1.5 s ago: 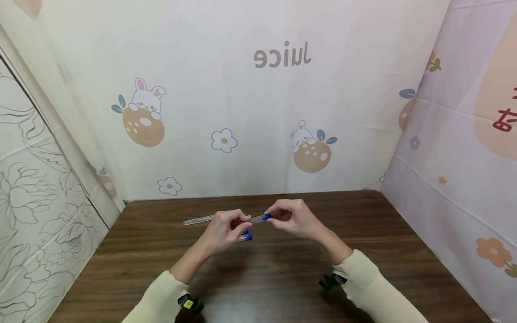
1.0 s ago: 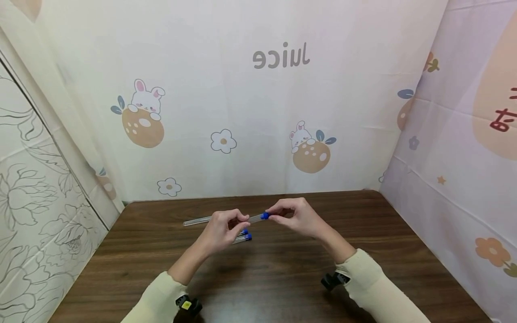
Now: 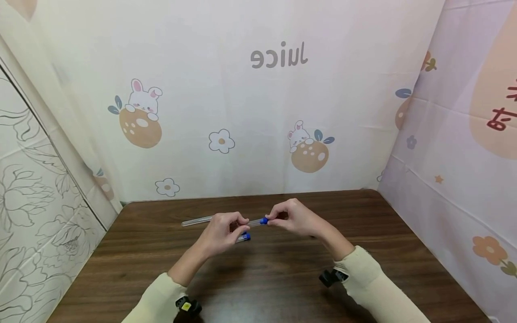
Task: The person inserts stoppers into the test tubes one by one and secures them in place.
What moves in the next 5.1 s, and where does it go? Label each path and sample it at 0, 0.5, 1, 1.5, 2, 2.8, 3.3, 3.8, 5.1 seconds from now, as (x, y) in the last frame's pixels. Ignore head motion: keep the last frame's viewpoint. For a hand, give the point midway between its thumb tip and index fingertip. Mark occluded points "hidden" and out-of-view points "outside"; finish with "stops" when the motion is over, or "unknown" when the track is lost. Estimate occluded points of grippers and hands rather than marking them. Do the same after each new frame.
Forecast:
clear test tube: (250, 223) (248, 222) (247, 220) (249, 222) (248, 222) (248, 220) (243, 218) (233, 221) (211, 214)
blue stopper: (264, 221) (261, 219) (262, 216) (264, 219) (262, 218) (263, 217) (259, 213) (250, 215) (228, 207)
left hand: (256, 230) (254, 228) (254, 225) (255, 228) (254, 228) (254, 226) (247, 222) (238, 223) (216, 217)
right hand: (276, 225) (273, 224) (272, 218) (273, 223) (271, 221) (271, 219) (274, 214) (287, 213) (310, 204)

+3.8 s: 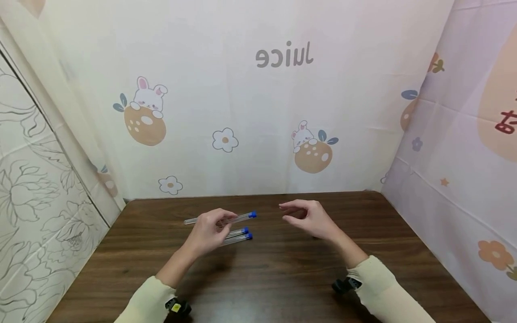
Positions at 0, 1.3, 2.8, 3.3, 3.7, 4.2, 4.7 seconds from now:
clear test tube: (236, 220) (214, 213) (222, 218) (222, 222) (224, 226) stops
blue stopper: (253, 214) (231, 206) (237, 211) (238, 215) (240, 219) (239, 224) (240, 224)
left hand: (241, 222) (219, 215) (227, 221) (229, 223) (232, 227) (232, 230) (232, 232)
right hand: (290, 213) (313, 205) (317, 219) (318, 226) (319, 232) (321, 235) (321, 236)

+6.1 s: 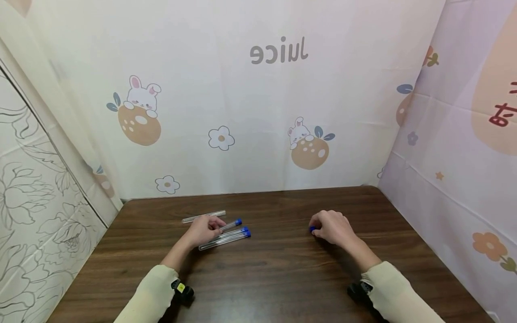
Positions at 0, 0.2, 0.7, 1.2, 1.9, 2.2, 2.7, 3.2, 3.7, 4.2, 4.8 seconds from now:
blue stopper: (312, 229) (312, 228) (311, 229) (312, 229) (313, 228) (313, 228) (312, 225) (310, 217) (310, 212) (313, 208) (313, 204)
left hand: (231, 231) (230, 231) (230, 231) (230, 231) (230, 231) (230, 231) (230, 229) (230, 221) (226, 216) (218, 215) (211, 210)
right hand: (320, 232) (320, 231) (318, 233) (319, 232) (320, 232) (320, 232) (318, 229) (318, 220) (318, 214) (321, 211) (321, 206)

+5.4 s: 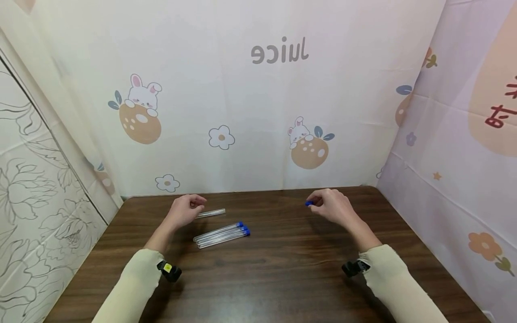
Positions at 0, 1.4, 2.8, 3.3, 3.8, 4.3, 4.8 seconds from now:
clear test tube: (205, 214) (205, 217) (204, 214) (205, 210) (207, 208) (210, 205) (213, 207)
blue stopper: (309, 203) (307, 209) (303, 206) (304, 201) (302, 195) stops
left hand: (211, 205) (212, 218) (211, 216) (210, 214) (212, 211) (214, 208) (217, 210)
right hand: (317, 206) (314, 212) (311, 209) (312, 204) (310, 197) stops

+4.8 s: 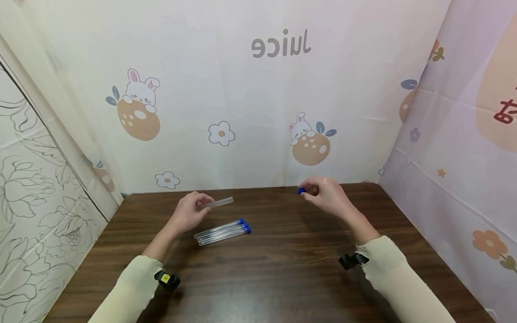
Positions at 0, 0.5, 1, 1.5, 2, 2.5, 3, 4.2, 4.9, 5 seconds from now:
clear test tube: (213, 205) (217, 206) (221, 207) (224, 208) (230, 209) (235, 210) (240, 211) (249, 214) stops
blue stopper: (301, 190) (299, 193) (294, 198) (291, 200) (286, 202) (283, 203) (280, 206) (272, 210) stops
left hand: (217, 207) (220, 209) (224, 211) (229, 212) (233, 213) (240, 214) (245, 215) (254, 218) stops
right hand: (309, 193) (308, 196) (303, 201) (300, 202) (295, 205) (293, 207) (289, 209) (280, 214) stops

